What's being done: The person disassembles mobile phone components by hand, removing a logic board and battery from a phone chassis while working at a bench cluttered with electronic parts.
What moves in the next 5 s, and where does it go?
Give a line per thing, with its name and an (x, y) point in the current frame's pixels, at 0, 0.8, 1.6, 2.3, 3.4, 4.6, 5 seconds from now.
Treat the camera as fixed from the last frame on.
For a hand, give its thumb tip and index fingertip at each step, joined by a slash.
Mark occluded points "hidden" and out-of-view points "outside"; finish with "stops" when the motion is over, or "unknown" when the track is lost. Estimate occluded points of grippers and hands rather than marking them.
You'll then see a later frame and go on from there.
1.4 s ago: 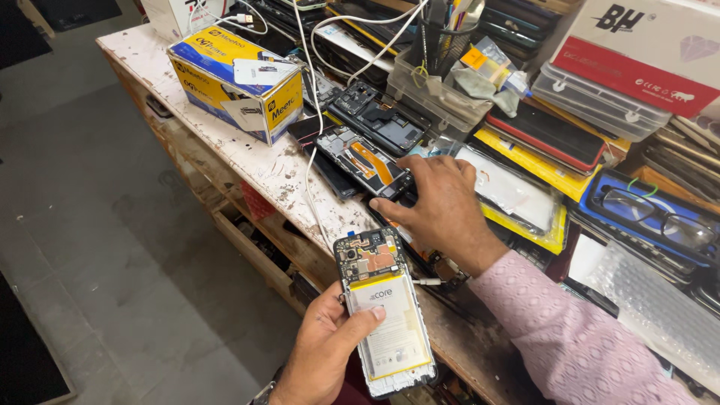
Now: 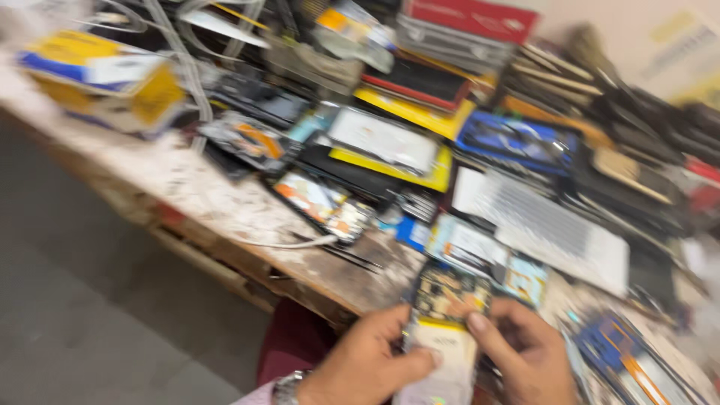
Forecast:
white phone chassis with black rim: (443, 343) (429, 309) (446, 344) (445, 343) (442, 346) (444, 338) (444, 337)
phone logic board with copper patch: (452, 296) (429, 254) (453, 291) (455, 294) (451, 295) (452, 286) (455, 287)
white phone battery with yellow edges: (439, 366) (430, 326) (443, 361) (442, 359) (439, 362) (442, 354) (441, 353)
left hand: (432, 362)/(447, 332) (427, 312)/(440, 293) (442, 350)/(459, 322) (442, 350)/(456, 333) (438, 350)/(454, 330) (439, 343)/(455, 321) (441, 342)/(456, 322)
right hand: (480, 328)/(477, 322) (461, 366)/(459, 332) (478, 330)/(487, 318) (481, 332)/(488, 323) (473, 327)/(483, 315) (478, 326)/(487, 317) (474, 321)/(483, 312)

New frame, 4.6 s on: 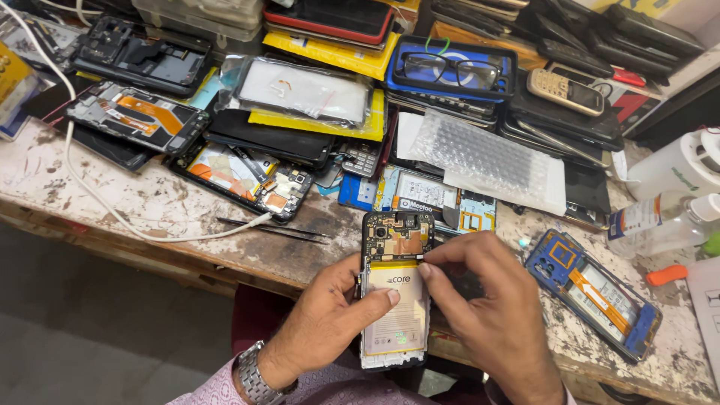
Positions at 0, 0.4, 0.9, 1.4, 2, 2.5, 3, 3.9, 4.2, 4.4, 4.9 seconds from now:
right hand: (428, 272)/(436, 260) (424, 267)/(432, 257) (444, 260)/(451, 239) (415, 276)/(424, 236) (410, 280)/(424, 239) (433, 263)/(449, 213) (438, 266)/(446, 217) (441, 257)/(444, 216) (411, 278)/(417, 259) (404, 283)/(405, 264) (404, 282)/(404, 260)

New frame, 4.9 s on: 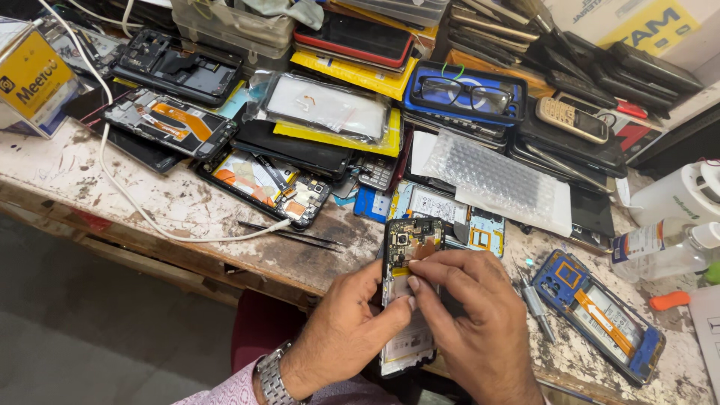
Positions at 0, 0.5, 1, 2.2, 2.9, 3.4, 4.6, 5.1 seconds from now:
white phone chassis with black rim: (405, 297) (414, 303) (414, 306) (414, 309) (407, 304) (387, 298) (405, 285) (407, 286)
phone logic board with copper patch: (413, 242) (420, 251) (422, 256) (425, 266) (437, 240) (541, 178) (491, 172) (491, 172)
white phone battery with yellow edges: (405, 318) (412, 320) (414, 322) (413, 325) (408, 319) (392, 312) (406, 297) (411, 302)
left hand: (410, 300)/(421, 282) (415, 308)/(427, 291) (412, 311)/(426, 293) (412, 316)/(426, 297) (402, 308)/(417, 288) (386, 301)/(398, 280) (401, 291)/(412, 270) (403, 300)/(413, 273)
right hand: (418, 288)/(419, 266) (431, 283)/(444, 270) (436, 289)/(443, 248) (458, 257)/(459, 245) (474, 239)/(473, 230) (577, 182)/(579, 174) (435, 269)/(432, 243) (437, 264)/(443, 260)

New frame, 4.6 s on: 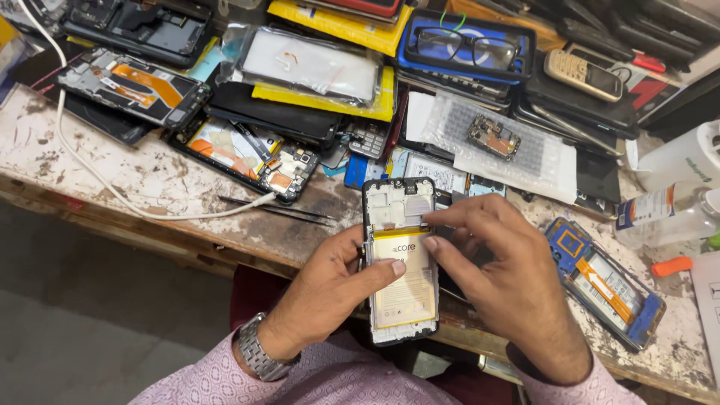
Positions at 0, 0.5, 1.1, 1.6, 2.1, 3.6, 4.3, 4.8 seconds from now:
white phone chassis with black rim: (402, 261) (404, 261) (388, 256) (381, 241) (396, 225) (400, 239) (405, 239) (401, 228)
white phone battery with yellow edges: (403, 278) (409, 282) (497, 230) (664, 244) (617, 273) (612, 283) stops
left hand: (397, 268)/(409, 244) (400, 277)/(410, 248) (381, 274)/(390, 237) (377, 262)/(382, 225) (387, 244)/(392, 216) (389, 259)/(398, 225) (392, 258)/(403, 224) (378, 247)/(391, 213)
right hand: (434, 245)/(432, 217) (436, 238)/(443, 234) (542, 191)/(542, 183) outside (674, 285)/(668, 279) (444, 275)/(456, 239) (437, 278)/(448, 235) (448, 280)/(450, 241)

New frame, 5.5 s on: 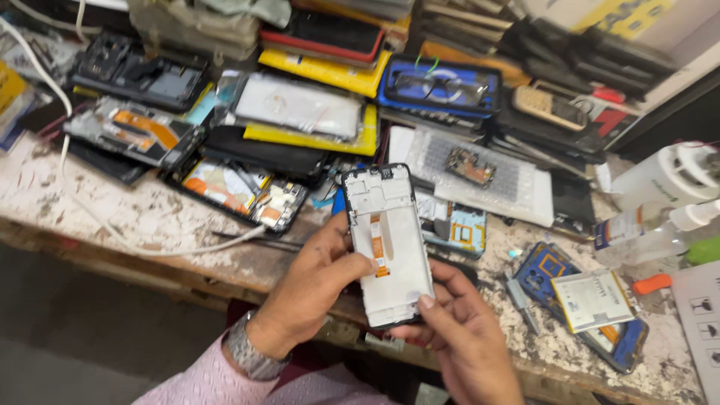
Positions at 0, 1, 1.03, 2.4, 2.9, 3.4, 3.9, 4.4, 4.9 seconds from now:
white phone chassis with black rim: (388, 245) (404, 221) (404, 221) (349, 211) (361, 221) (357, 225) (378, 231) (401, 244) (404, 226)
silver-backed display panel with flex cable: hidden (443, 220) (443, 220) (506, 241) (499, 169) (491, 163) stops
left hand: (373, 260)/(382, 215) (417, 281)/(352, 171) (417, 281)/(352, 171) (369, 263)/(317, 166) (380, 283)/(318, 174) (370, 281)/(300, 169) (381, 291)/(320, 174) (404, 312)/(344, 186) (373, 274)/(371, 233)
right hand: (425, 299)/(417, 266) (426, 281)/(420, 235) (423, 281)/(419, 235) (514, 270)/(514, 245) (491, 176)/(485, 170) (485, 187)/(477, 185) (490, 212)/(480, 191) (436, 246)/(439, 224) (430, 254)/(460, 212)

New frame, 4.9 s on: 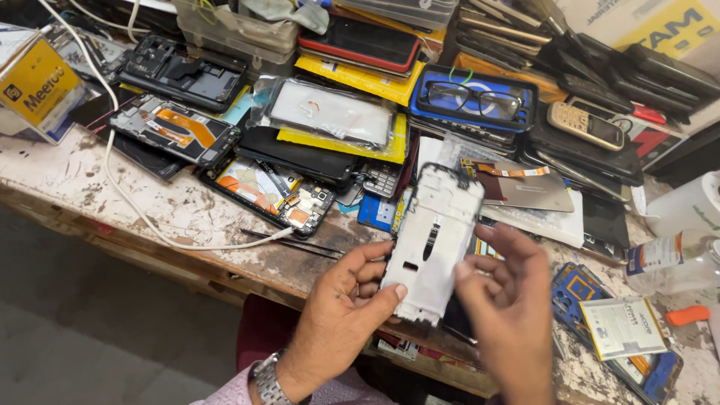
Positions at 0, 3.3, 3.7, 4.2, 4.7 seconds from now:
white phone chassis with black rim: (434, 244) (436, 277) (474, 290) (474, 290) (450, 291)
dark phone frame with orange ribbon cables: (175, 130) (218, 158) (388, 251) (375, 280) (304, 243)
left hand: (400, 290)/(398, 248) (227, 222)/(189, 209) (367, 323)/(342, 280) (319, 266)/(399, 252) (258, 255)/(328, 221)
right hand: (458, 273)/(489, 232) (460, 301)/(467, 260) (436, 323)/(424, 291) (432, 360)/(420, 329) (457, 344)/(480, 279)

